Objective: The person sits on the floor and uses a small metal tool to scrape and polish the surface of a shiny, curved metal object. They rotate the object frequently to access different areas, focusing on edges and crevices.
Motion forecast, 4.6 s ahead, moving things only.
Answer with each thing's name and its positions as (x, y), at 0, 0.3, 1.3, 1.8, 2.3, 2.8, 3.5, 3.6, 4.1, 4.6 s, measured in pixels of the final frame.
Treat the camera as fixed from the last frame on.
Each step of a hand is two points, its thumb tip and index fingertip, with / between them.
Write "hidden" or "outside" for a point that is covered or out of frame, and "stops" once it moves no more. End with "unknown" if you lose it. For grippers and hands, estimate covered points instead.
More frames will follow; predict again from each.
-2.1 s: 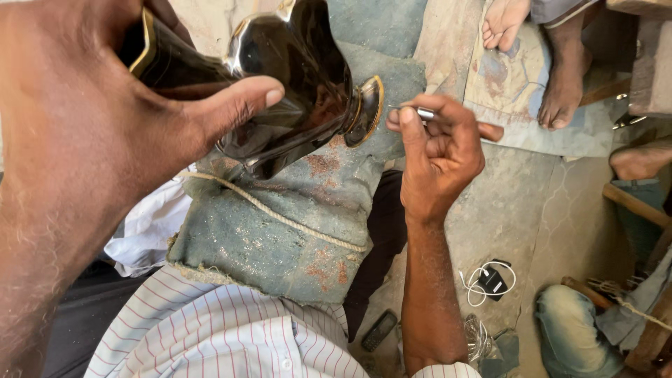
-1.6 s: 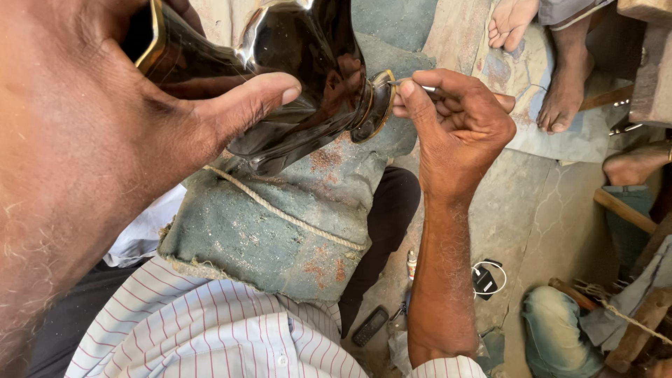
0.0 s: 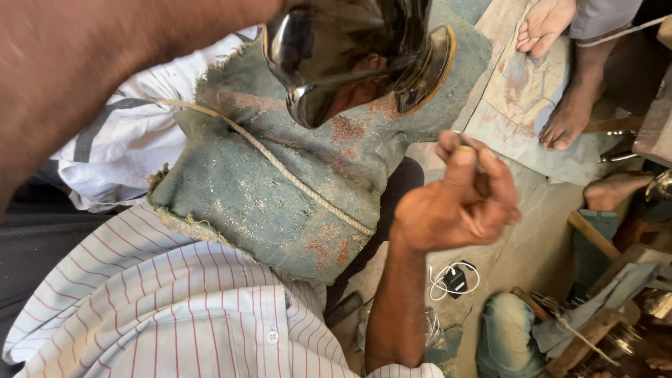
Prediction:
shiny curved metal vase: (341, 42) (351, 47) (351, 60) (345, 55) (350, 48) (353, 54) (357, 55) (357, 55) (352, 49) (350, 48)
small scraping tool with wooden handle: (478, 168) (499, 110) (508, 84) (477, 125) (437, 151) (502, 84) (506, 63) (505, 63) (494, 99) (466, 131)
left hand: outside/(280, 13) (330, 49)/(248, 23) (340, 53)/(257, 22) (360, 31)/(307, 34) (353, 33)/(301, 35) (347, 36)/(287, 28) (347, 36)/(297, 30) (338, 43)/(289, 36) outside/(301, 22) (359, 21)/(357, 25)
right hand: (462, 144)/(476, 146) (469, 95)/(496, 90) (466, 70)/(485, 65) (447, 105)/(466, 105) (421, 129)/(430, 134) (465, 67)/(486, 64) (467, 51)/(489, 42) (467, 52)/(488, 45) (460, 84)/(479, 85) (438, 103)/(450, 103)

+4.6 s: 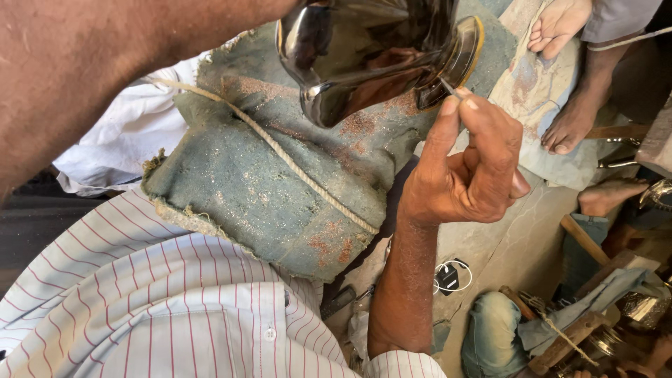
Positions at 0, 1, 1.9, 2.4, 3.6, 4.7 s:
shiny curved metal vase: (368, 37) (368, 31) (368, 28) (337, 75) (340, 149) (346, 211)
small scraping tool with wooden handle: (483, 134) (462, 145) (525, 266) hidden (410, 226) (400, 301)
left hand: (380, 8)/(376, 12) (437, 114)/(453, 97) (552, 85)/(551, 63) (303, 66)/outside (296, 244)/(283, 199) outside
right hand: (454, 102)/(469, 103) (435, 111)/(444, 117) (459, 204)/(489, 222) outside (392, 217)/(401, 212) (327, 283)/(368, 302)

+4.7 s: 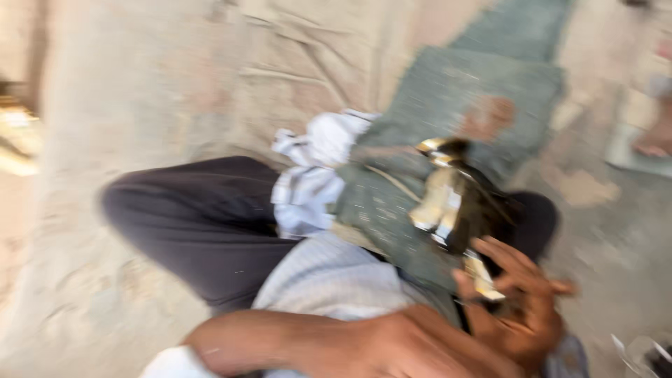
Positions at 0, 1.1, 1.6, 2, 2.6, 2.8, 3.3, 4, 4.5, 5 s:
shiny curved metal vase: (462, 208) (469, 215) (456, 211) (435, 201) (417, 202) (412, 201) (420, 197) (427, 201) (429, 204) (423, 204)
small scraping tool with wooden handle: (536, 281) (544, 259) (528, 241) (473, 214) (458, 201) (454, 195) (450, 226) (446, 236) (443, 242) (467, 206)
left hand: outside (440, 158)/(417, 158) (415, 177)/(411, 174) (403, 180)/(402, 179) (397, 180)/(395, 182) (396, 181)/(394, 183) (398, 177)/(396, 181) (398, 179)/(398, 180) stops
right hand: (460, 274)/(500, 280) (531, 233)/(560, 250) (491, 231)/(510, 227) (433, 209)/(445, 201) (422, 193)/(429, 188) (423, 190)/(430, 181) (426, 207)/(428, 200) (423, 216)/(421, 214) (422, 224)/(419, 224) (434, 196)/(440, 189)

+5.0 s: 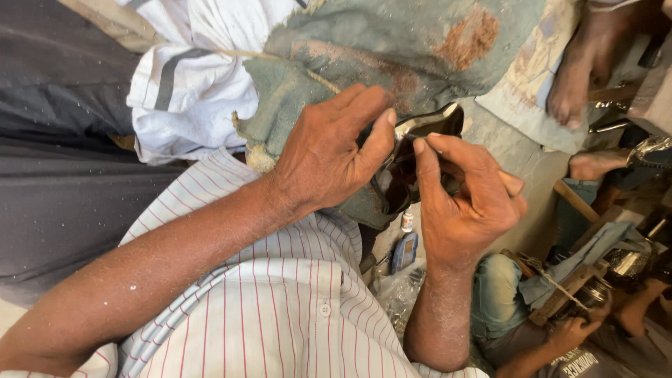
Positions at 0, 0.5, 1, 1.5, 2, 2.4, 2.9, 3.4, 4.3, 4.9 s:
shiny curved metal vase: (412, 152) (410, 154) (419, 150) (420, 152) (418, 156) (431, 163) (419, 175) (449, 191) (439, 167) (430, 153)
small scraping tool with wooden handle: (464, 162) (464, 150) (446, 195) (446, 191) (432, 206) (486, 227) (483, 139) (513, 164) (475, 197) (472, 181)
left hand: (391, 119)/(383, 119) (392, 118)/(389, 114) (393, 119)/(379, 121) (390, 120)/(382, 120) (384, 123)/(381, 124) (394, 119)/(393, 110) (369, 222)/(421, 185) (444, 220)/(430, 182) (409, 137)/(383, 162) (407, 131)/(382, 150)
right hand: (420, 141)/(437, 137) (419, 132)/(432, 131) (415, 169)/(428, 169) (416, 164)/(426, 164) (401, 179)/(408, 183) (469, 191)/(481, 196) (502, 149)/(490, 141) (533, 169)/(519, 167) (432, 178)/(454, 178) (428, 159)/(446, 155)

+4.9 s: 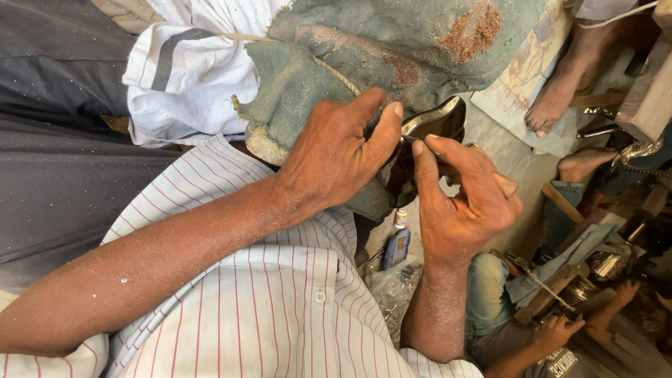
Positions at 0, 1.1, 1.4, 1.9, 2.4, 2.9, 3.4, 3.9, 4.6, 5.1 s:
shiny curved metal vase: (420, 134) (429, 146) (430, 147) (432, 147) (427, 139) (429, 138) (433, 145) (434, 147) stops
small scraping tool with wooden handle: (460, 163) (446, 186) (441, 195) (445, 198) (466, 163) (460, 177) (451, 187) (448, 199) (436, 207) (490, 212)
right hand: (418, 141)/(435, 137) (413, 162)/(426, 163) (408, 169)/(419, 171) (414, 169)/(426, 172) (423, 141)/(439, 142) (425, 151)/(434, 152) (420, 163)/(435, 164) (416, 173)/(427, 177) (406, 180)/(415, 185) (473, 184)/(482, 190)

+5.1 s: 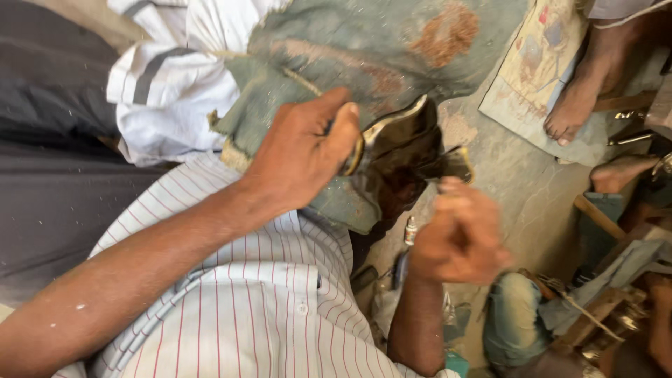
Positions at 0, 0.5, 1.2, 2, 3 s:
shiny curved metal vase: (401, 155) (370, 153) (350, 155) (353, 158) (356, 156)
small scraping tool with wooden handle: (472, 220) (438, 187) (465, 165) (462, 174) (439, 197)
left hand: (355, 104)/(340, 129) (391, 73)/(362, 58) (369, 52)/(350, 65) (366, 50)/(347, 65) (361, 48)/(344, 64)
right hand: (454, 190)/(461, 196) (440, 194)/(453, 187) (437, 157)/(452, 152) (432, 163)/(446, 163) (417, 178)/(431, 179)

